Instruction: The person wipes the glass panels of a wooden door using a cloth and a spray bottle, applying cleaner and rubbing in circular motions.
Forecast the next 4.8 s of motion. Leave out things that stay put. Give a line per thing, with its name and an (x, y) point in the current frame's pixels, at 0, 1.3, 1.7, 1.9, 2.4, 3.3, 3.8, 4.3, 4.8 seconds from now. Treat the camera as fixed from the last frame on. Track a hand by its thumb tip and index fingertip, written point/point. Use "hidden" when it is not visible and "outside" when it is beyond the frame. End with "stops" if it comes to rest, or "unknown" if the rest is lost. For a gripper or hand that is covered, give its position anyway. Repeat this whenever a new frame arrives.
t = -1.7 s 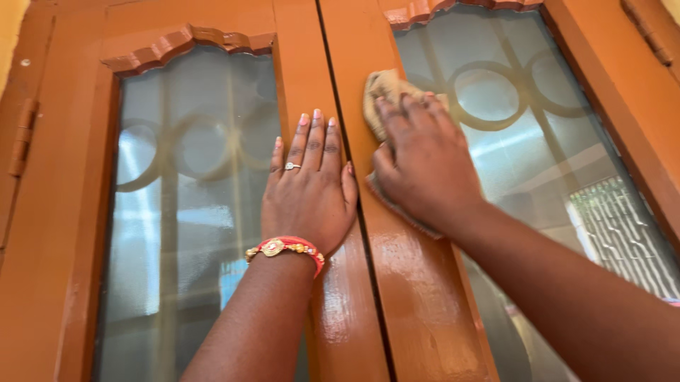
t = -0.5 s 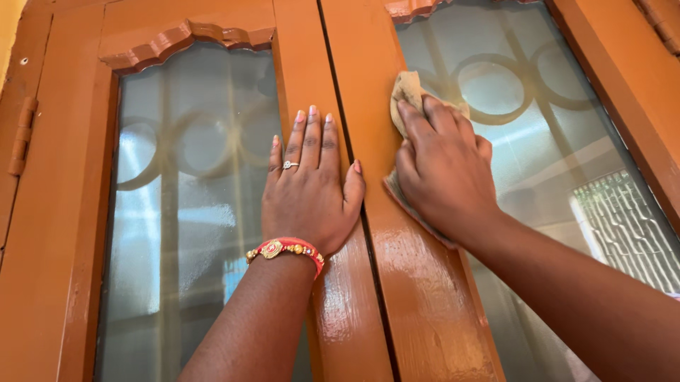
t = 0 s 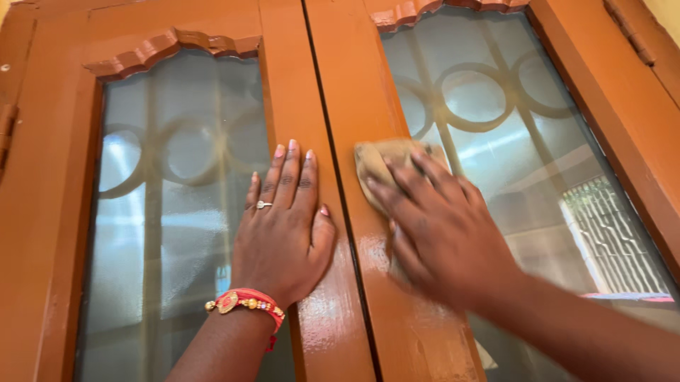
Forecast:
tan cleaning cloth: (395, 170) (408, 68) (414, 67) (477, 67) (501, 58) (530, 95) (549, 126) (530, 139) (563, 119)
left hand: (322, 210)/(306, 154) (387, 121)/(363, 72) (407, 128)/(380, 77) (406, 131)/(381, 77) (408, 131)/(382, 78) (407, 140)/(381, 89) (417, 167)/(390, 110) (468, 211)/(426, 148) (490, 211)/(442, 158)
right hand: (395, 226)/(377, 180) (409, 115)/(395, 78) (426, 113)/(416, 78) (446, 96)/(445, 66) (490, 69)/(497, 91) (491, 138)/(502, 97) (529, 172)/(530, 121) (520, 192)/(514, 135) (565, 170)/(568, 114)

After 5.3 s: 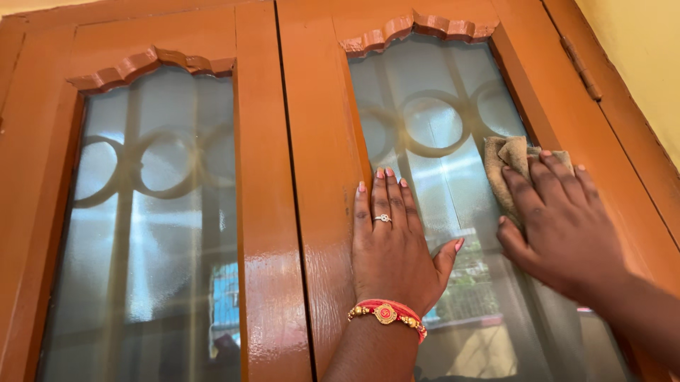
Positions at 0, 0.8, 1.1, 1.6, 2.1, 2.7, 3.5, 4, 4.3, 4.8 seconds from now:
tan cleaning cloth: (521, 170) (501, 176) (512, 147) (533, 187) (492, 207) (517, 190) (516, 201) (518, 201) (512, 198) (526, 123)
left hand: (458, 238)/(400, 178) (437, 241)/(382, 180) (426, 226)/(373, 166) (416, 220)/(370, 167) (420, 237)/(380, 180) (422, 247)/(389, 189) (438, 184)/(405, 122) (422, 173)/(383, 111) (418, 204)/(383, 146) (415, 211)/(373, 158)
right hand: (506, 220)/(517, 167) (503, 235)/(493, 181) (503, 212)/(504, 153) (527, 236)/(523, 187) (493, 266)/(472, 201) (506, 246)/(505, 194) (509, 262)/(502, 208) (512, 262)/(505, 209) (510, 255)/(498, 203) (512, 190)/(507, 128)

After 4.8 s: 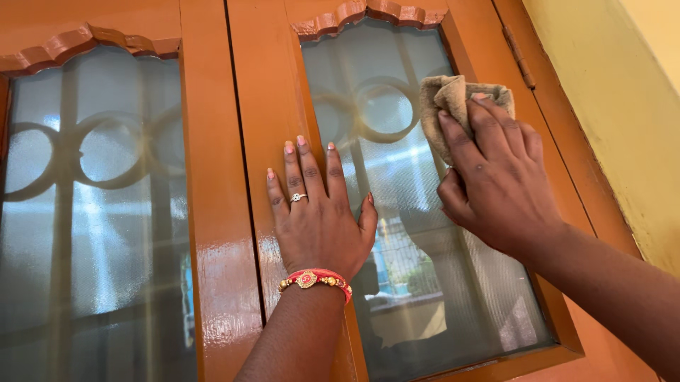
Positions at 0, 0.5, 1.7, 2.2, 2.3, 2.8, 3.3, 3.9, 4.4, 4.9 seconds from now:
tan cleaning cloth: (463, 111) (457, 140) (436, 166) (444, 229) (456, 232) (483, 239) (459, 302) (465, 356) (495, 355) (482, 344)
left hand: (366, 195)/(325, 145) (364, 197)/(322, 147) (364, 201)/(316, 152) (404, 275)/(359, 220) (408, 289)/(365, 228) (419, 308)/(371, 246) (420, 326)/(375, 260) (417, 344)/(380, 277) (422, 360)/(383, 290) (426, 362)/(383, 294)
right hand: (451, 174)/(447, 116) (445, 185)/(448, 139) (426, 212)/(421, 170) (447, 287)/(437, 236) (463, 288)/(443, 232) (495, 292)/(470, 236) (502, 363)/(466, 315) outside/(466, 381) outside/(494, 380) outside/(483, 352)

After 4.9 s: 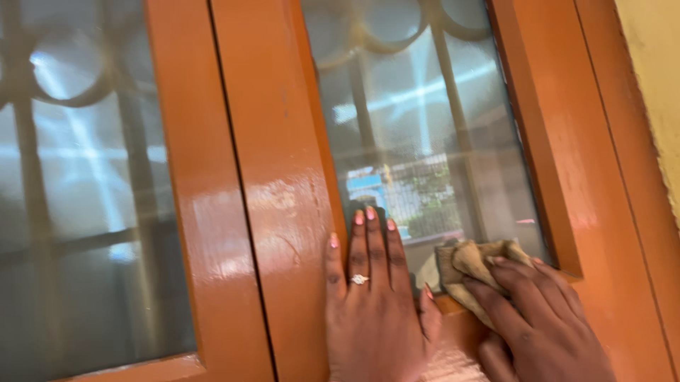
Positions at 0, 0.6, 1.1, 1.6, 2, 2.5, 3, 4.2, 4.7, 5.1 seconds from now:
tan cleaning cloth: (481, 274) (479, 205) (499, 204) (457, 251) (537, 263) (521, 264) (544, 272) (431, 301) (484, 290) (493, 315)
left hand: (422, 289)/(380, 223) (424, 296)/(386, 225) (423, 294)/(388, 225) (419, 289)/(385, 222) (419, 293)/(387, 225) (414, 295)/(383, 227) (416, 296)/(386, 228) (400, 360)/(386, 295) stops
right hand: (495, 335)/(482, 282) (485, 268)/(476, 207) (495, 263)/(487, 204) (465, 309)/(451, 258) (537, 316)/(529, 272) (524, 317)/(514, 274) (559, 321)/(536, 273) (426, 365)/(416, 310) (477, 348)/(469, 288) (514, 374)/(487, 313)

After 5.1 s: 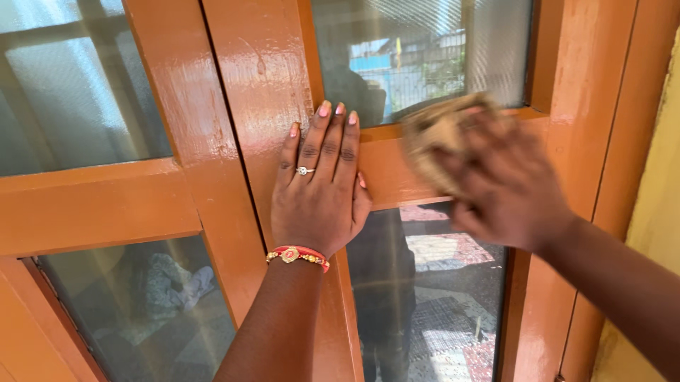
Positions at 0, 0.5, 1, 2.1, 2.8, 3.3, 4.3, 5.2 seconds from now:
tan cleaning cloth: (449, 141) (422, 155) (446, 118) (404, 176) (441, 207) (438, 224) (484, 222) (463, 224)
left hand: (355, 173)/(349, 116) (355, 176)/(349, 116) (354, 175)/(348, 118) (380, 214)/(355, 157) (380, 213)/(354, 156) (368, 236)/(353, 184) (411, 270)/(384, 220) (402, 281)/(384, 231)
right hand: (455, 190)/(444, 138) (429, 202)/(412, 160) (452, 164)/(444, 109) (401, 228)/(386, 184) (447, 243)/(417, 232) (441, 261)/(422, 228) (445, 259)/(466, 215) (454, 263)/(446, 223)

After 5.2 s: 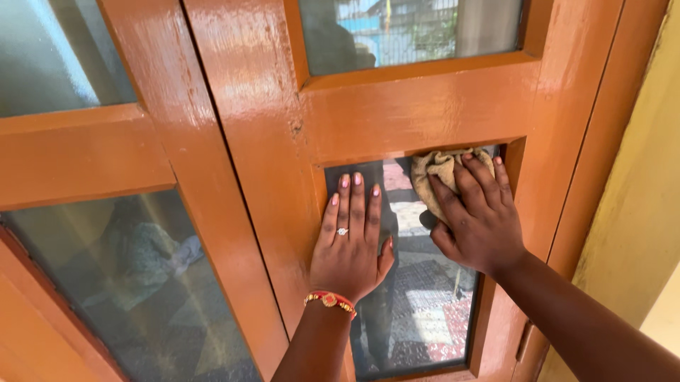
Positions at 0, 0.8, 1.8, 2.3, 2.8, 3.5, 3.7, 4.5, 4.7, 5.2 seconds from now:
tan cleaning cloth: (450, 179) (445, 180) (447, 179) (449, 182) (415, 187) (468, 41) (438, 60) (463, 132) (478, 120) (485, 102)
left hand: (388, 237)/(370, 187) (391, 235)/(372, 186) (410, 218)/(394, 164) (390, 157)/(353, 87) (389, 217)/(364, 165) (402, 162)/(363, 103) (400, 166)/(361, 105) (396, 179)/(366, 119) (402, 177)/(365, 116) (386, 139)/(332, 71)
right hand: (439, 219)/(434, 179) (437, 224)/(431, 183) (440, 228)/(431, 188) (448, 230)/(436, 189) (419, 215)/(410, 181) (452, 118)/(455, 34) (438, 133)/(428, 59) (448, 188)/(447, 137) (461, 170)/(458, 117) (464, 164)/(470, 92)

